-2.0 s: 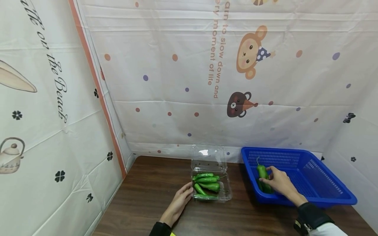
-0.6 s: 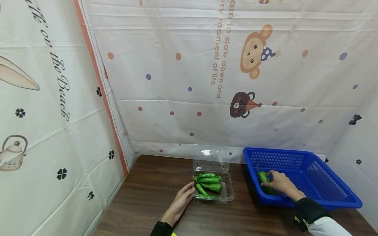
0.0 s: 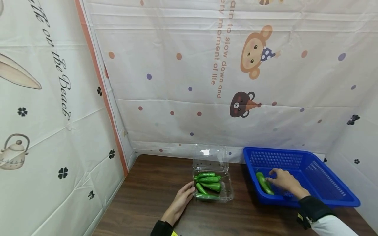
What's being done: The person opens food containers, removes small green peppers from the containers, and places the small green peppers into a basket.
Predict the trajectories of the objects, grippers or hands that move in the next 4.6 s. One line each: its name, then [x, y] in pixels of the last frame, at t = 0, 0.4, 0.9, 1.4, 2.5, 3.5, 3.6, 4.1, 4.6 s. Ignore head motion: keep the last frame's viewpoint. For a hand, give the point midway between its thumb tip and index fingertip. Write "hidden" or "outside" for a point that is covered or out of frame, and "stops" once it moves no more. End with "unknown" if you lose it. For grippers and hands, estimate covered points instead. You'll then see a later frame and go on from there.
right hand: [271, 180] [276, 173] [263, 163] [251, 159] [225, 163] [209, 179] [209, 179] [208, 183] [209, 185]

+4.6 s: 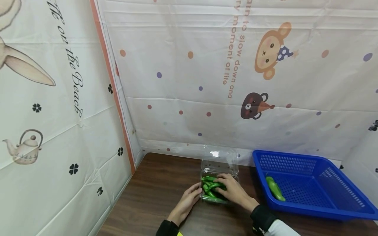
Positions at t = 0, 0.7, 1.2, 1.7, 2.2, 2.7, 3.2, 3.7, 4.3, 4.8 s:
pair of slender green peppers: [215, 185] [218, 185] [218, 186] [219, 187] [219, 185] [221, 182] [222, 180] [225, 177] [231, 172] [239, 164]
right hand: [217, 187] [220, 188] [220, 191] [220, 190] [220, 186] [224, 184] [225, 182] [227, 180] [233, 175] [241, 167]

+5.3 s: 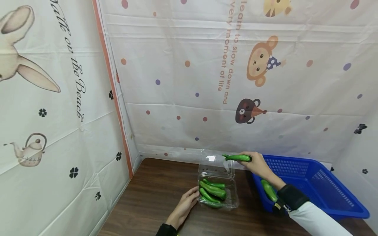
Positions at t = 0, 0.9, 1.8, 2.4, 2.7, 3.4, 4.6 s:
pair of slender green peppers: [239, 158] [252, 143] [271, 145] [280, 151] [283, 157] [284, 173] [282, 190]
right hand: [240, 161] [254, 145] [273, 148] [284, 155] [288, 161] [289, 178] [284, 199]

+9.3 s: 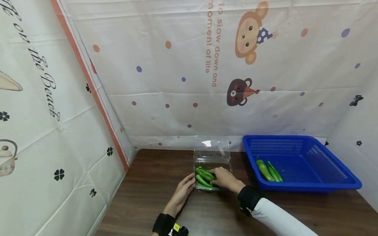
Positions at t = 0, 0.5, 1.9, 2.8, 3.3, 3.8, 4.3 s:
large curved green pepper: [206, 175] [206, 175] [206, 166] [211, 155] [208, 152] [210, 149] [213, 148]
right hand: [210, 180] [209, 179] [211, 171] [215, 162] [213, 160] [215, 156] [217, 155]

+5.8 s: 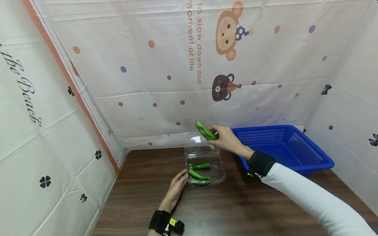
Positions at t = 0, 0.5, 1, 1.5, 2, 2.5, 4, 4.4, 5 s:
large curved green pepper: [207, 132] [208, 128] [210, 124] [215, 121] [220, 119] [224, 117] [242, 109] [247, 109] [256, 111]
right hand: [209, 138] [208, 132] [211, 128] [215, 126] [220, 123] [225, 122] [243, 113] [248, 113] [257, 115]

